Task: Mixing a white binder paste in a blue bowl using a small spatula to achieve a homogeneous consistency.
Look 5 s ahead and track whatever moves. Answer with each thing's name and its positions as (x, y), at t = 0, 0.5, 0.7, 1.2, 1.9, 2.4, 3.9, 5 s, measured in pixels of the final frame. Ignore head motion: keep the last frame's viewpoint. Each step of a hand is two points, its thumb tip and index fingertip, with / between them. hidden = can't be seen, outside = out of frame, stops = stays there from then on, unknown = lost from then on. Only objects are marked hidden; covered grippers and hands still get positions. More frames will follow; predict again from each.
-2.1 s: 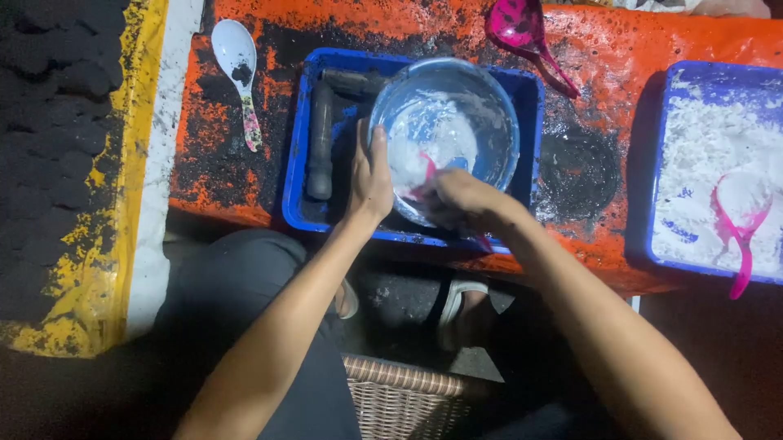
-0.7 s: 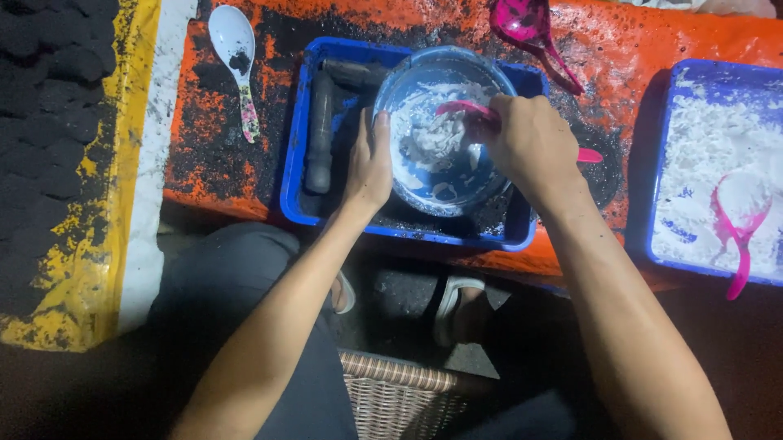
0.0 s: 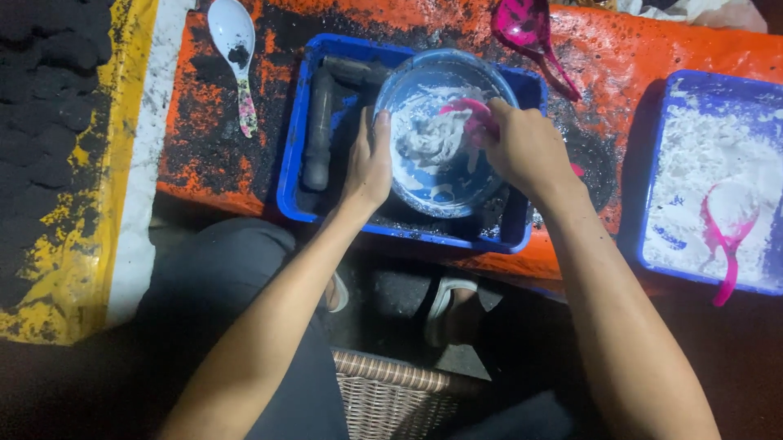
right hand: (486, 137)/(489, 126) (470, 147)/(479, 127) (470, 145)/(484, 129) (483, 135)/(483, 133) (466, 130)/(481, 129) (488, 121)/(487, 111) (471, 134)/(485, 118) (472, 112)/(493, 97)

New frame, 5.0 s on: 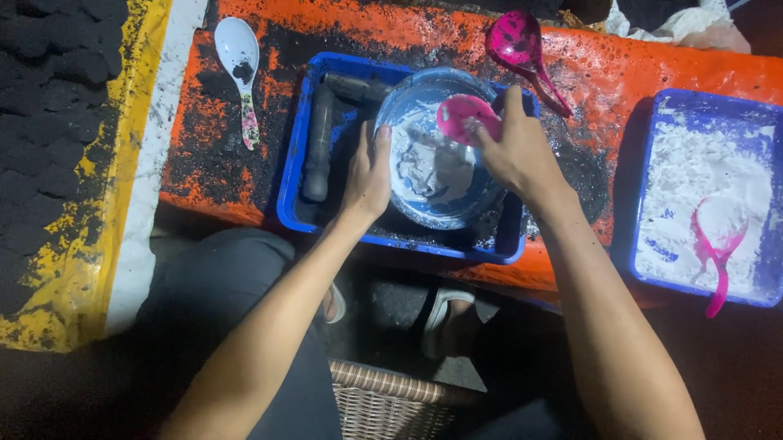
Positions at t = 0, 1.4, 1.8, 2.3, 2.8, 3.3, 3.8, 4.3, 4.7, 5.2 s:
pink plastic mixing spoon: (488, 127) (507, 120) (499, 124) (476, 153) (483, 150) (490, 139) (493, 147) (486, 137) (467, 133) (427, 153)
left hand: (383, 133)/(378, 125) (385, 132)/(376, 124) (388, 132)/(376, 126) (389, 131)/(374, 128) (388, 131)/(376, 125) (388, 131)/(373, 127) (387, 133)/(377, 123) (397, 131)/(376, 118) (413, 133)/(389, 122) (392, 146)/(375, 132)
right hand: (467, 126)/(487, 113) (502, 119)/(501, 111) (493, 113)/(495, 115) (467, 148)/(479, 160) (483, 149)/(482, 142) (462, 155)/(478, 133) (480, 140)/(489, 140) (484, 150)/(493, 126) (480, 136)/(484, 128) (436, 160)/(432, 148)

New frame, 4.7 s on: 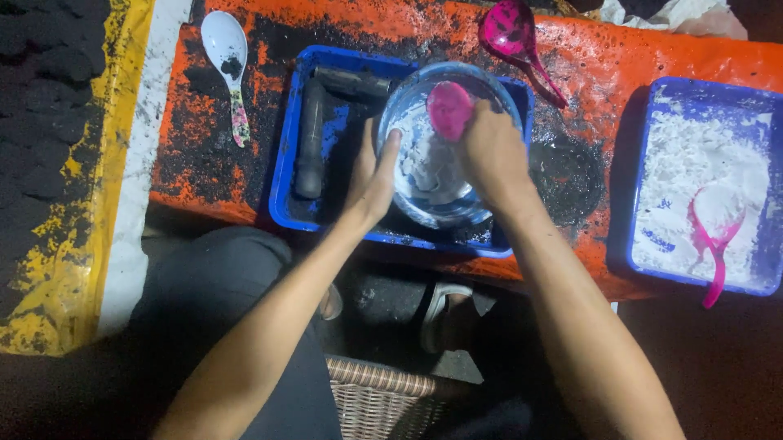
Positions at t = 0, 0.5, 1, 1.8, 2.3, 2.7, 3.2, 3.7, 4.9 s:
round blue mixing bowl: (449, 144) (443, 138) (447, 147) (437, 144) (439, 151) (448, 151) (441, 150) (438, 149) (425, 152)
pink plastic mixing spoon: (460, 126) (420, 148) (446, 195) (465, 138) (461, 157) (435, 191) (486, 129) (492, 153) (477, 173)
left hand: (404, 127)/(381, 116) (384, 142)/(367, 128) (395, 124)/(376, 112) (391, 136)/(366, 118) (394, 132)/(371, 116) (389, 133)/(371, 121) (391, 134)/(369, 123) (388, 145)/(377, 110) (372, 148)/(362, 119)
right hand: (474, 129)/(477, 120) (429, 154)/(425, 142) (456, 187)/(454, 194) (472, 152)/(468, 146) (465, 162)/(465, 163) (439, 199)/(428, 196) (498, 143)/(497, 118) (509, 155)/(498, 146) (482, 181)/(485, 175)

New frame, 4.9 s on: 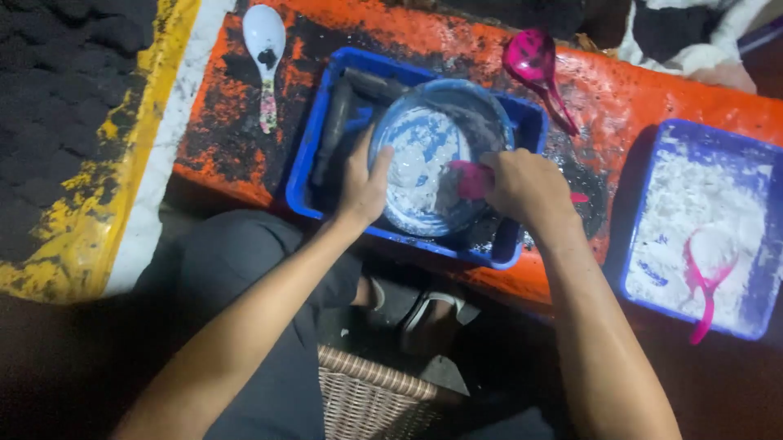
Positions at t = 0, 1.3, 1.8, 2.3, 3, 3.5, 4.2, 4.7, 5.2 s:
round blue mixing bowl: (442, 156) (443, 156) (448, 152) (444, 151) (440, 119) (437, 110) (444, 122) (444, 150) (445, 147)
pink plastic mixing spoon: (488, 182) (483, 136) (481, 135) (488, 122) (503, 115) (550, 101) (506, 116) (495, 122) (499, 146)
left hand: (393, 146)/(387, 120) (400, 145)/(399, 115) (404, 143)/(400, 115) (394, 137)/(401, 114) (375, 127)/(358, 113) (371, 135)/(373, 129) (381, 132)/(380, 113) (402, 129)/(394, 113) (398, 130)/(394, 112)
right hand: (491, 190)/(494, 186) (479, 147)/(474, 125) (483, 143)/(481, 124) (476, 126)/(492, 122) (505, 116)/(497, 99) (545, 98)/(552, 98) (509, 126)/(505, 107) (504, 139)/(497, 111) (520, 159)/(507, 136)

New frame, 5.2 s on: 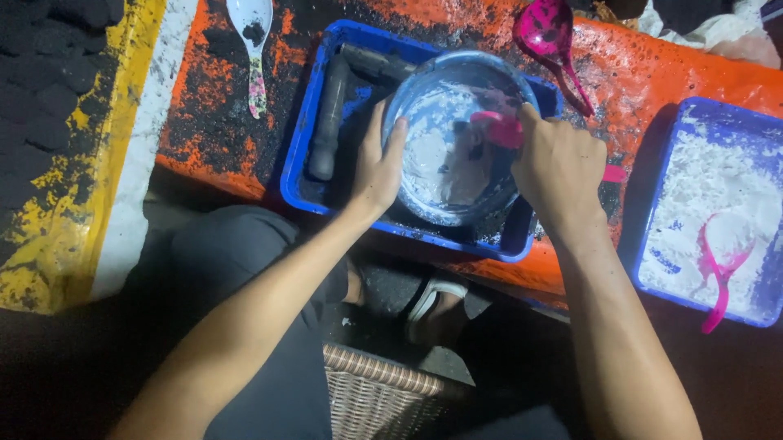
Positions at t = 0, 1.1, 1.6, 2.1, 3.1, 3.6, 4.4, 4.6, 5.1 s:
round blue mixing bowl: (459, 137) (465, 143) (458, 134) (464, 137) (464, 141) (463, 142) (473, 155) stops
pink plastic mixing spoon: (516, 134) (494, 136) (442, 171) (445, 148) (474, 162) (518, 138) (496, 186) (494, 191) (488, 192)
left hand: (408, 119)/(401, 97) (416, 120)/(402, 100) (404, 124)/(385, 113) (407, 115)/(387, 106) (404, 117)/(389, 109) (417, 115)/(404, 104) (419, 126)/(415, 113) stops
right hand: (540, 149)/(525, 124) (503, 148)/(501, 125) (446, 178)/(451, 162) (450, 166)/(445, 161) (486, 172)/(480, 173) (535, 142)/(532, 128) (505, 199)/(504, 198) (494, 194)/(502, 199) (498, 195)/(501, 200)

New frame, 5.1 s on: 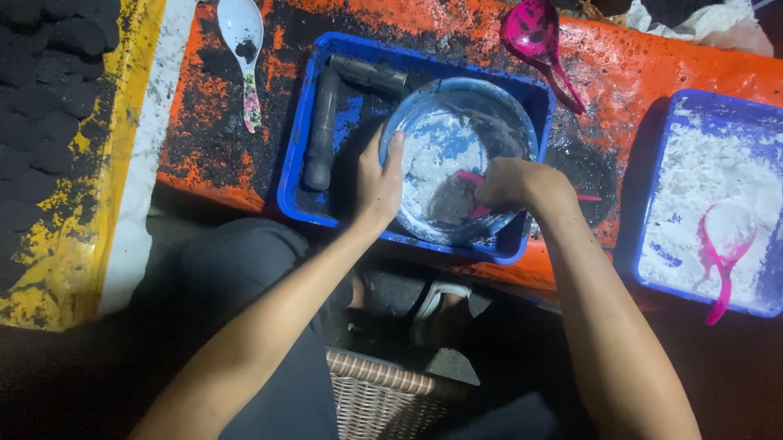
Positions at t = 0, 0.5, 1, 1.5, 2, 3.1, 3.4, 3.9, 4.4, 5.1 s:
pink plastic mixing spoon: (478, 192) (475, 193) (476, 188) (472, 184) (481, 189) (490, 193) (482, 192) (459, 205) (453, 202) (527, 141)
right hand: (488, 194)/(492, 199) (481, 196)/(484, 202) (472, 196)/(479, 191) (502, 183)/(494, 184) (507, 196)/(496, 196) (505, 198)/(503, 180) (490, 198)/(490, 200) (469, 206)/(464, 208) (455, 197)/(445, 196) (516, 154)/(520, 127)

